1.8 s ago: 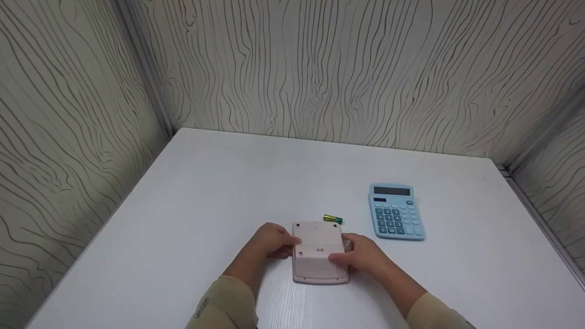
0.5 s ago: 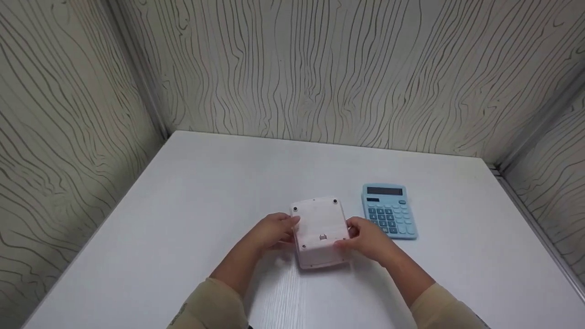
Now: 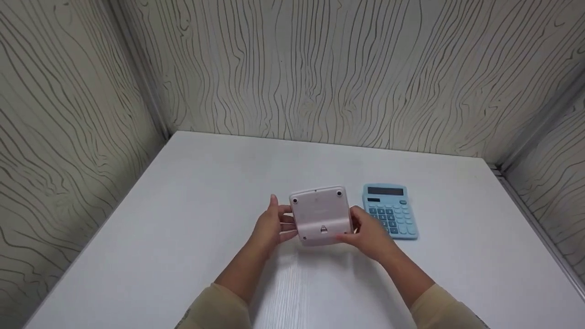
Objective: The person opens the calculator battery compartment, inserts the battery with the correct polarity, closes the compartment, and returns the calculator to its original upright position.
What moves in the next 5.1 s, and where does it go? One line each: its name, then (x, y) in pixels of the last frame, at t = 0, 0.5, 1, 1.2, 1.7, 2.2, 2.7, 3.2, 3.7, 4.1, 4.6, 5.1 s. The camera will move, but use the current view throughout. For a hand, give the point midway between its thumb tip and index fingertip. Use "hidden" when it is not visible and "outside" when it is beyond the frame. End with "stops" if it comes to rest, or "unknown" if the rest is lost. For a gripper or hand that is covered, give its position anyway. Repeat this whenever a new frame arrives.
pink calculator: (321, 216) (316, 220) (322, 226) (323, 226) (316, 214) (304, 204) (293, 210) (287, 215) (289, 210) (291, 206) stops
left hand: (294, 210) (302, 221) (309, 227) (308, 225) (299, 211) (287, 204) (277, 211) (273, 216) (271, 215) (273, 211) (274, 211) (284, 204)
right hand: (344, 234) (344, 232) (351, 231) (349, 232) (351, 227) (337, 227) (320, 235) (312, 238) (309, 230) (311, 226) (312, 224) (336, 221)

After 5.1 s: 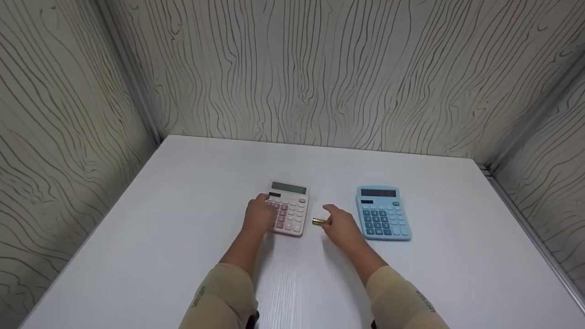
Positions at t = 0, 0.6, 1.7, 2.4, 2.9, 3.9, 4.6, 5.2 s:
blue calculator: (383, 213) (383, 213) (378, 213) (376, 221) (372, 221) (349, 202) (325, 204) (313, 211)
left hand: (278, 208) (325, 205) (363, 233) (360, 239) (357, 239) (330, 223) (326, 212) (319, 211)
right hand: (331, 223) (388, 212) (408, 230) (406, 234) (402, 235) (377, 218) (351, 220) (332, 229)

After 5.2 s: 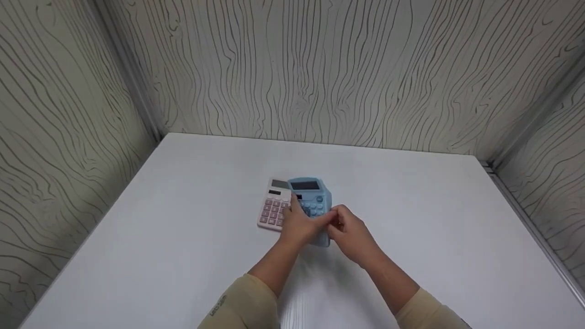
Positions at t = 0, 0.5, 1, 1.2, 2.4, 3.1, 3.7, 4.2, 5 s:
blue calculator: (313, 209) (317, 206) (322, 211) (324, 215) (335, 236) (333, 254) (330, 262) stops
blue battery cover: hidden hidden (330, 196) (331, 198) (335, 218) (333, 235) (330, 241) (330, 241) (324, 240)
left hand: (319, 209) (324, 207) (324, 205) (326, 208) (321, 223) (320, 247) (319, 259) stops
right hand: (333, 227) (339, 217) (345, 208) (345, 207) (357, 221) (353, 238) (352, 247) (347, 246) (333, 251)

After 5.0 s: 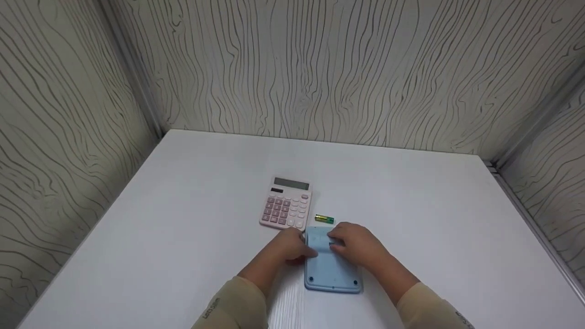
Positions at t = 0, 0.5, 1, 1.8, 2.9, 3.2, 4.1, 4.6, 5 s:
blue battery cover: (326, 239) (326, 238) (326, 236) (327, 231) (360, 230) (361, 233) (359, 236) (363, 236) (366, 237)
right hand: (336, 250) (336, 250) (336, 248) (339, 246) (374, 242) (373, 245) (367, 245) (348, 230) (328, 227)

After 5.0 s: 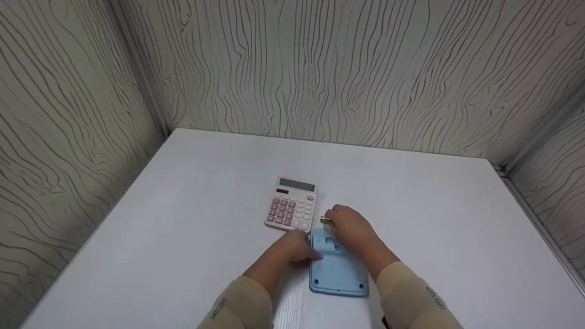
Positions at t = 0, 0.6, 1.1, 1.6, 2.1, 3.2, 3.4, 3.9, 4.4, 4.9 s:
green and gold battery: (326, 220) (323, 222) (323, 222) (326, 219) (333, 213) (338, 231) (338, 232) (332, 234) (328, 240) (328, 240)
right hand: (334, 229) (331, 231) (335, 234) (331, 228) (336, 224) (342, 238) (343, 237) (337, 243) (333, 249) (334, 251)

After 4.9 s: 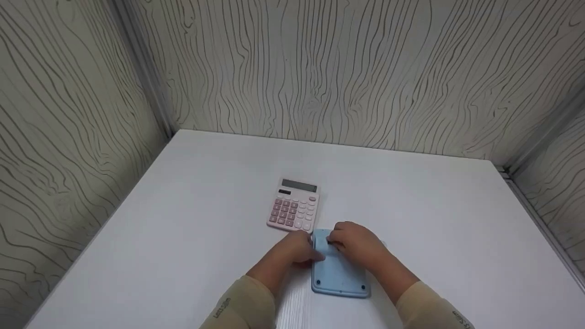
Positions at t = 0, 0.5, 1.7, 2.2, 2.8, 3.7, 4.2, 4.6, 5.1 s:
blue battery cover: hidden hidden hidden hidden (371, 240) (370, 235) (355, 229) (342, 233) (334, 235)
right hand: (336, 252) (338, 252) (341, 249) (367, 241) (377, 250) (383, 246) (366, 242) (354, 246) (348, 251)

